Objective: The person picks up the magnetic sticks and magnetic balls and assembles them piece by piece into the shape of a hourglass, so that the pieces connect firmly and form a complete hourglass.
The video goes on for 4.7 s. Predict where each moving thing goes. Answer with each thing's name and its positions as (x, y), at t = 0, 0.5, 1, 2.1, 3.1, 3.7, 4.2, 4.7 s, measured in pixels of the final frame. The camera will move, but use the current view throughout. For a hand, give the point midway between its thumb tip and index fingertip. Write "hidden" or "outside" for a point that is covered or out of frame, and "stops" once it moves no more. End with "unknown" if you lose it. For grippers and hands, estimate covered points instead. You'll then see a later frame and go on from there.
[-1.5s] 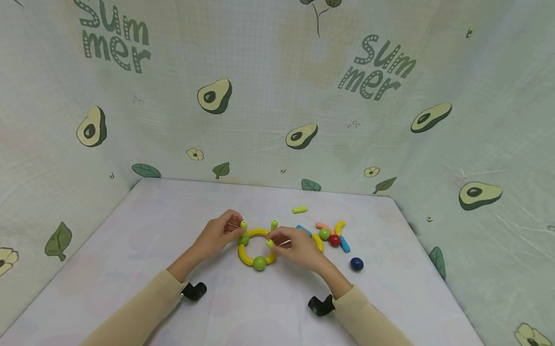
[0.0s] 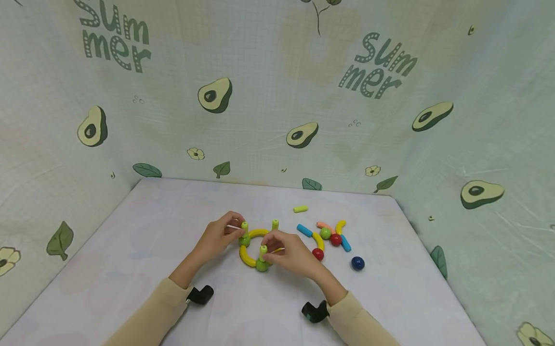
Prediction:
red magnetic ball: (318, 254) (318, 254) hidden (318, 254) (311, 252) (292, 223) (278, 215) (276, 216)
right hand: (263, 256) (263, 256) (282, 250) (316, 262) (309, 258) (291, 227) (277, 217) (275, 218)

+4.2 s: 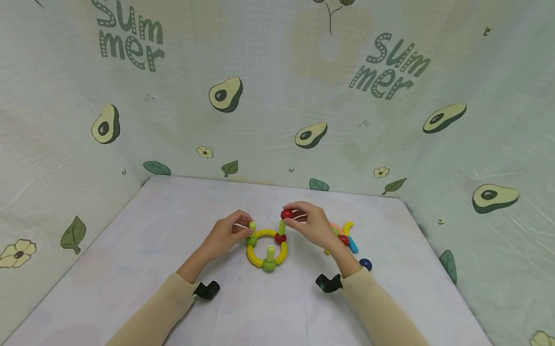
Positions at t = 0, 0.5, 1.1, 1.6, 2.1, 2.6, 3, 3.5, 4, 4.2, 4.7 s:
red magnetic ball: (286, 214) (284, 216) (284, 218) (283, 217) (282, 218) (281, 218) (278, 219) (273, 220) (270, 221) stops
right hand: (286, 217) (283, 217) (283, 218) (283, 218) (283, 219) (281, 221) (279, 222) (274, 223) (271, 224) stops

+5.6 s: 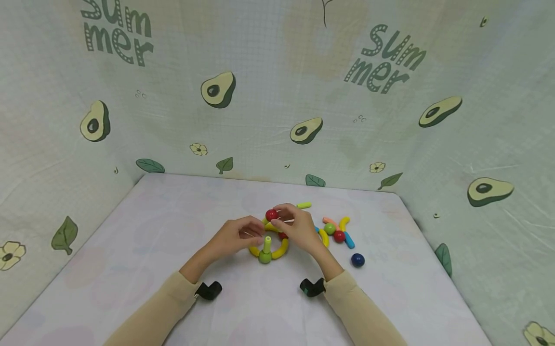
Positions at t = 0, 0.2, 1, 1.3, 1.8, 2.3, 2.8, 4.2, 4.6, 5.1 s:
red magnetic ball: (271, 215) (271, 215) (271, 216) (271, 217) (270, 220) (268, 224) stops
right hand: (273, 218) (273, 218) (273, 218) (273, 220) (273, 224) (272, 228) (272, 229) (291, 221) (300, 209) (303, 211)

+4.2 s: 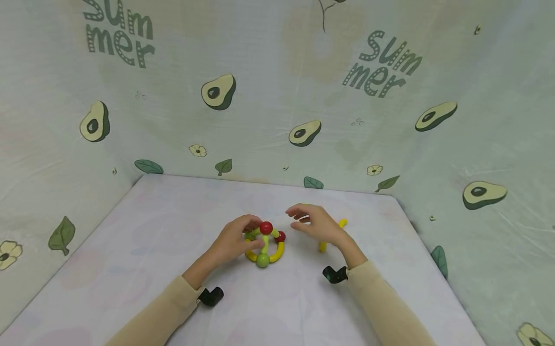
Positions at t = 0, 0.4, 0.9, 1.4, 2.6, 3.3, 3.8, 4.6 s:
short light green magnetic stick: (302, 207) (302, 207) (302, 210) (301, 215) (274, 210) (267, 216) stops
left hand: (264, 237) (264, 237) (264, 237) (264, 237) (264, 237) (264, 237) (263, 235) (266, 217)
right hand: (289, 222) (298, 211) (301, 213) (301, 217) (276, 212) (269, 217) stops

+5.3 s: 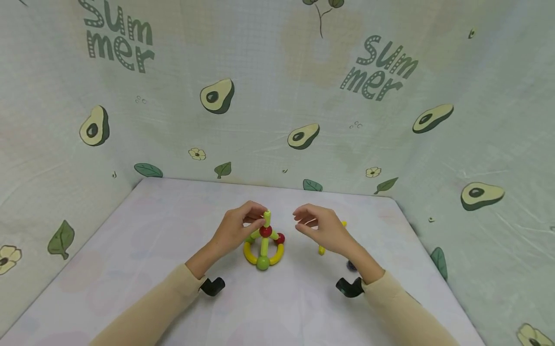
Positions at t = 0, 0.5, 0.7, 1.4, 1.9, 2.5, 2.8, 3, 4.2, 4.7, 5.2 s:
dark blue magnetic ball: (353, 264) (353, 264) (353, 264) (355, 264) (342, 251) (303, 222) (289, 211) (281, 205) (269, 206) stops
right hand: (296, 224) (344, 250) (353, 257) (355, 268) (344, 256) (304, 226) (290, 214) (281, 208) (272, 209) stops

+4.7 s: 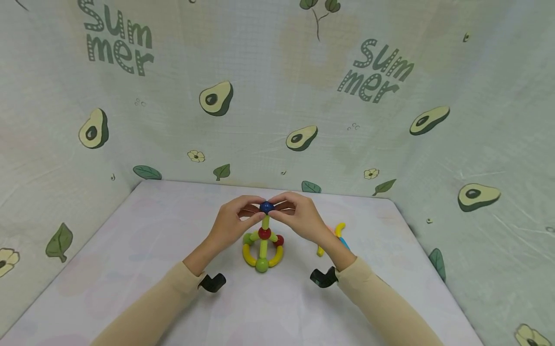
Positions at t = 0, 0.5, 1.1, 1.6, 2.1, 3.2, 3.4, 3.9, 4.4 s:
dark blue magnetic ball: (266, 207) (263, 208) (255, 209) (251, 209) (251, 210) (248, 208) (248, 208) stops
short blue magnetic stick: (307, 232) (307, 232) (307, 232) (308, 233) (305, 237) (294, 233) (288, 227) (272, 217) (267, 220)
left hand: (265, 211) (263, 212) (255, 213) (252, 214) (251, 214) (248, 212) (247, 211) (244, 213) (244, 214)
right hand: (270, 211) (272, 213) (300, 231) (304, 236) (302, 240) (293, 236) (287, 231) (272, 220) (266, 221)

